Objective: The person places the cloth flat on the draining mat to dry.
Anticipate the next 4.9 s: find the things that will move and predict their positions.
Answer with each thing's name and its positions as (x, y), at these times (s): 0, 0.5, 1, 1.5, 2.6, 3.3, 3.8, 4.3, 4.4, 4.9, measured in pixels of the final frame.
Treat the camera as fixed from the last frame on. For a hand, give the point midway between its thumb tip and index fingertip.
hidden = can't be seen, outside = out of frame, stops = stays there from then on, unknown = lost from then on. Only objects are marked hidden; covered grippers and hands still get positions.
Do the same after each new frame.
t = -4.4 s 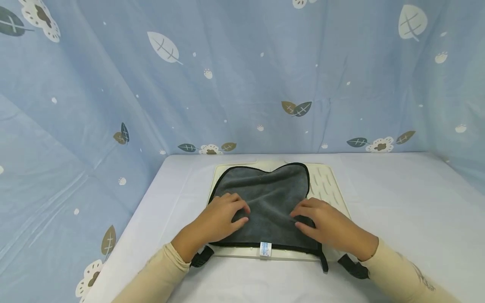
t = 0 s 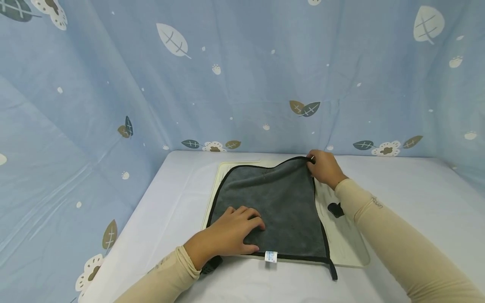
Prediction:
left hand: (261, 243) (260, 242) (249, 201) (235, 173) (227, 161) (249, 200) (253, 249) (252, 253) (252, 252) (250, 248)
right hand: (307, 162) (302, 165) (302, 168) (304, 169) (302, 166) (300, 209) (294, 235) (296, 250) (296, 252) (299, 259)

